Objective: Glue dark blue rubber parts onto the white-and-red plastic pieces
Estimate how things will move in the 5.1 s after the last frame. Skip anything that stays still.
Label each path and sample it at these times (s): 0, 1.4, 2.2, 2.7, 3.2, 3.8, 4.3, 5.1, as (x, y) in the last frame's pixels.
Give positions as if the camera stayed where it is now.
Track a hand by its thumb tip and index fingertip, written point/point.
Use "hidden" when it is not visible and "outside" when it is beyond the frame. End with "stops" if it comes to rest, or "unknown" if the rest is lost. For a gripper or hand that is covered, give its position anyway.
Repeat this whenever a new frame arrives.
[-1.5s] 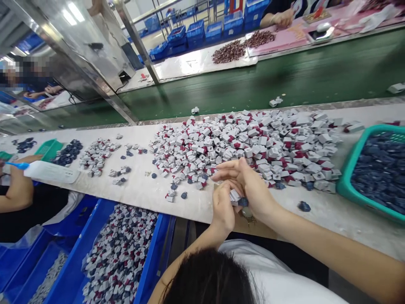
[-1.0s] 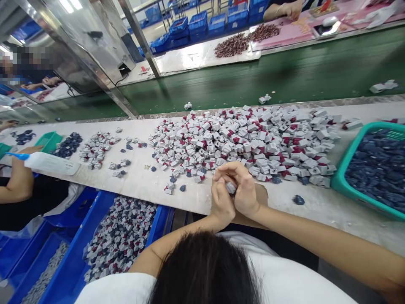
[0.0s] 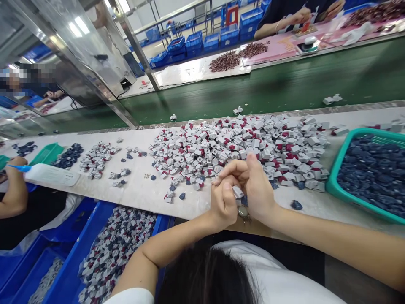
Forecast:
white-and-red plastic piece: (238, 192) hidden hidden (160, 187) (163, 196) (237, 180) (243, 175) (250, 172)
dark blue rubber part: (244, 200) hidden hidden (161, 183) hidden hidden hidden hidden
white-and-red plastic piece: (173, 117) (145, 121) hidden hidden hidden hidden hidden hidden
white-and-red plastic piece: (238, 111) (238, 111) (207, 112) hidden hidden hidden hidden hidden
white-and-red plastic piece: (332, 100) (332, 100) (332, 100) (299, 95) (270, 92) hidden hidden hidden
right hand: (249, 149)/(222, 177) (141, 119)/(143, 117) (196, 113)/(197, 111) (239, 100)/(238, 96) (230, 115)/(228, 110) (242, 190)/(246, 188) (259, 117)/(238, 139) (268, 128)/(236, 156)

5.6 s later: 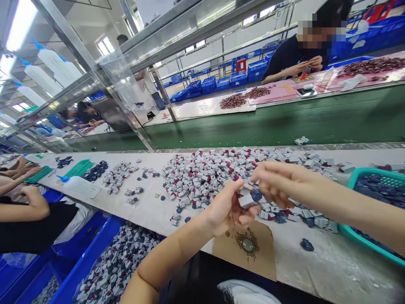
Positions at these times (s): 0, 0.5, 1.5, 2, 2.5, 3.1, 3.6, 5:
white-and-red plastic piece: (247, 198) (244, 244) (242, 254) hidden hidden (220, 209) (225, 213) (217, 184)
dark blue rubber part: (256, 194) (258, 249) (247, 249) hidden hidden (250, 206) (240, 209) (223, 182)
left hand: (246, 177)/(250, 197) (259, 257)/(247, 248) (244, 264)/(238, 252) (235, 268)/(230, 267) unknown
right hand: (251, 175)/(255, 183) (255, 248)/(270, 259) (249, 257)/(246, 267) unknown

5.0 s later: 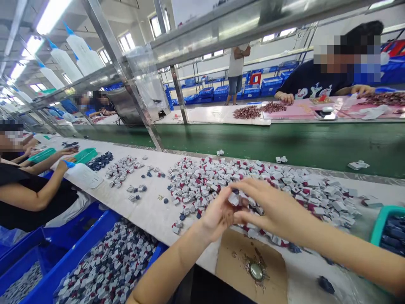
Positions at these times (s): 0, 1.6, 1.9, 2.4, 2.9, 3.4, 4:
white-and-red plastic piece: (235, 199) (189, 180) (193, 181) (196, 178) (198, 179) (216, 193) (247, 215)
dark blue rubber part: (243, 198) (185, 178) (192, 176) (194, 173) (196, 174) (227, 192) hidden
white-and-red plastic piece: (220, 153) (194, 151) hidden hidden hidden hidden hidden
white-and-red plastic piece: (282, 159) (282, 159) (282, 159) (282, 159) (242, 156) hidden hidden
left hand: (231, 189)/(242, 191) (190, 174)/(195, 175) (193, 174)/(201, 174) (191, 175)/(201, 173) (196, 176)/(202, 174) (220, 200)/(218, 183) (245, 221)/(241, 213)
right hand: (240, 209)/(232, 191) (193, 152)/(194, 149) (204, 181)/(200, 180) (232, 151)/(233, 146) (230, 153)/(232, 153) (234, 186)/(228, 182) (240, 217)/(252, 215)

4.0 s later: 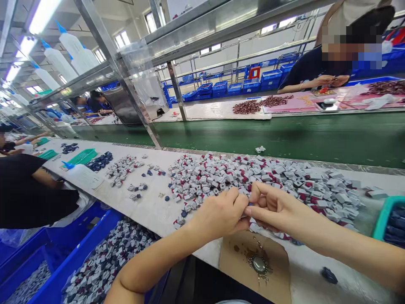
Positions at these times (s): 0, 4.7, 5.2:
white-and-red plastic piece: (260, 149) (231, 225) (233, 230)
left hand: (246, 214)/(241, 206) (230, 223)/(233, 221) (233, 224)/(235, 225)
right hand: (240, 210)/(253, 208) (323, 235)/(315, 240) (280, 236)/(291, 245)

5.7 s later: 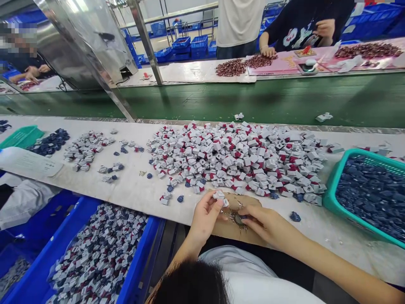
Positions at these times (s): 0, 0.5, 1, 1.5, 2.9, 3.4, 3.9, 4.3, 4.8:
white-and-red plastic piece: (221, 198) (215, 201) (226, 206) (228, 206) hidden hidden hidden hidden hidden
dark blue rubber part: (239, 219) (238, 216) (242, 204) (241, 207) hidden hidden hidden hidden hidden
white-and-red plastic piece: (239, 117) (239, 117) (239, 117) (239, 117) (239, 117) (210, 108) (179, 100) (195, 181) (217, 203)
dark blue rubber part: hidden hidden hidden hidden hidden hidden (323, 189) (244, 218) (239, 216)
left hand: (225, 199)/(223, 193) (222, 201)/(215, 197) (232, 211)/(223, 199) (235, 214)/(226, 202) (104, 192)/(86, 183) (199, 101)/(196, 99) (178, 91)/(178, 104) (204, 184)/(199, 171) (226, 208)/(216, 199)
right hand: (245, 218)/(240, 220) (244, 219)/(245, 226) (243, 207)/(243, 206) (241, 210)/(239, 209) unknown

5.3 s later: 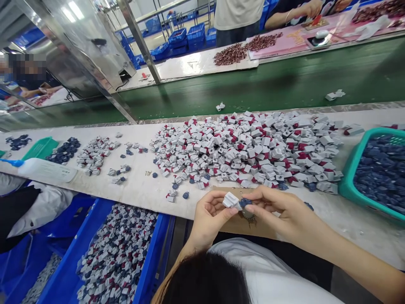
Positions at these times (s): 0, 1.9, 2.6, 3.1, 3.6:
white-and-red plastic piece: (220, 106) (192, 111) (180, 136) (165, 168) (216, 195)
left hand: (239, 210)/(229, 197) (194, 108)/(191, 106) (189, 95)/(185, 93) (170, 167)/(168, 155) (215, 194)/(219, 194)

